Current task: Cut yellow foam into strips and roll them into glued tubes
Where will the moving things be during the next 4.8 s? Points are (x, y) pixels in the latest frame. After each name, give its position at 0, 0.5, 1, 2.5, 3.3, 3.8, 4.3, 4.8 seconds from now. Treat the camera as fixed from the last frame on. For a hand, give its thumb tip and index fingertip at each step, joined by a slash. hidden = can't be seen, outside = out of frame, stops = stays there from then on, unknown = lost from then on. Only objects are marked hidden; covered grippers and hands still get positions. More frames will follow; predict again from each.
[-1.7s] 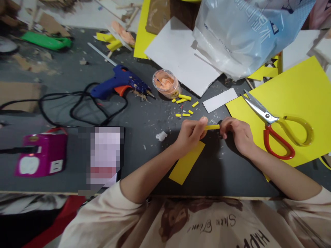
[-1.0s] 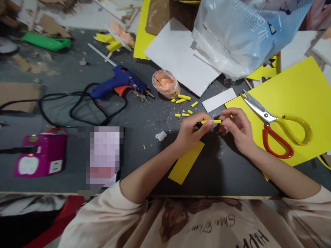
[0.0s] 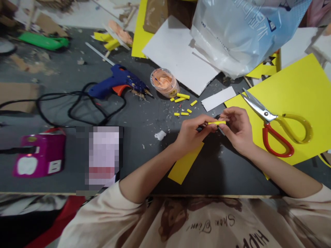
rolled yellow foam tube: (217, 123) (208, 114) (185, 106) stops
yellow foam strip: (186, 162) (186, 162) (186, 162) (215, 137) (212, 137) (213, 142) (218, 143) (215, 152)
left hand: (218, 125)/(219, 125) (203, 111)/(203, 117) (180, 108)/(185, 105) (217, 119)/(214, 117) (216, 119)/(211, 121) (218, 125)/(214, 127) (220, 124)/(215, 126) (214, 121)/(212, 125)
right hand: (220, 124)/(225, 112) (223, 119)/(226, 116) (228, 113)/(223, 116) (219, 119)/(220, 116) (220, 119)/(219, 117) (219, 124)/(219, 127) (217, 124)/(220, 124) (219, 124)/(224, 125)

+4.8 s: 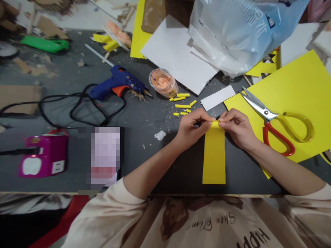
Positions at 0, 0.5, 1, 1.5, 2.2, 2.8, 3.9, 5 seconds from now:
yellow foam strip: (214, 152) (212, 140) (207, 139) (210, 143) (209, 140) (214, 141) (215, 140) (212, 143)
left hand: (213, 121)/(211, 125) (211, 121)/(214, 125) (211, 117)/(214, 120) (215, 121)/(215, 122) (214, 122)/(216, 125) (215, 119)/(213, 124) (215, 123)/(217, 121) (215, 124)/(214, 125)
right hand: (218, 123)/(223, 124) (222, 116)/(216, 118) (217, 120)/(217, 121) (216, 122)/(218, 122) (217, 121)/(218, 124) (216, 120)/(216, 122) (217, 121)/(218, 122) (216, 123)/(216, 124)

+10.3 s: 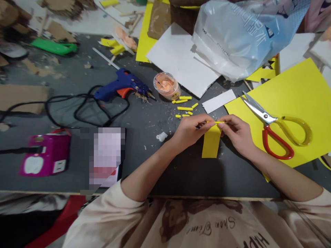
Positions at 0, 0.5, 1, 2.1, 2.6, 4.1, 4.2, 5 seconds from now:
yellow foam strip: (211, 141) (212, 139) (213, 138) (215, 136) (214, 134) (224, 138) (224, 139) (229, 125)
left hand: (214, 122)/(214, 127) (214, 123)/(216, 124) (216, 123)/(216, 126) (216, 123)/(216, 123) (216, 124)/(215, 125) (217, 135)/(220, 133) (218, 141)/(225, 130) (218, 132)/(219, 118)
right hand: (218, 123)/(218, 123) (217, 123)/(220, 125) (218, 123)/(218, 125) (218, 123)/(218, 124) (217, 124)/(218, 127) (218, 128)/(219, 129) (217, 131)/(220, 132) (215, 129)/(218, 125)

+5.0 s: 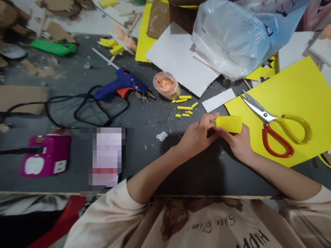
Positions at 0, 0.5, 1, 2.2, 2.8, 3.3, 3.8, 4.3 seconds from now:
right hand: (215, 128)/(218, 124) (217, 125)/(226, 133) (216, 125)/(225, 135) (213, 129)/(217, 130) (215, 128)/(220, 134) (215, 126)/(221, 134) (212, 128)/(225, 134) (216, 126)/(219, 132)

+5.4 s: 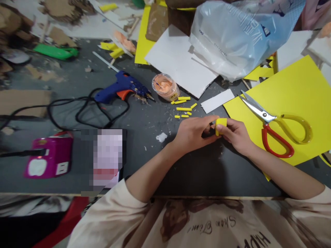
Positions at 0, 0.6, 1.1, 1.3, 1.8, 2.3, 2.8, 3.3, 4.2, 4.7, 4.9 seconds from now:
yellow foam strip: (221, 125) (217, 123) (218, 117) (218, 122) (213, 122) (214, 121) (213, 121) (215, 120) stops
blue hot glue gun: (125, 84) (125, 84) (125, 84) (125, 84) (125, 84) (125, 84) (125, 84) (125, 84) (174, 116) stops
left hand: (218, 134)/(218, 119) (214, 125)/(215, 118) (216, 119)/(209, 119) (217, 129)/(213, 130) (218, 125)/(209, 132) (218, 125)/(209, 132) (203, 125)/(198, 132) (137, 94)/(122, 90) (181, 125)/(171, 124) unknown
right hand: (215, 126)/(216, 133) (212, 126)/(220, 134) (218, 121)/(221, 123) (223, 120)/(222, 126) (218, 126)/(216, 116) (213, 132)/(215, 116) (212, 132)/(217, 113) (213, 131)/(217, 113) (215, 128)/(218, 111) stops

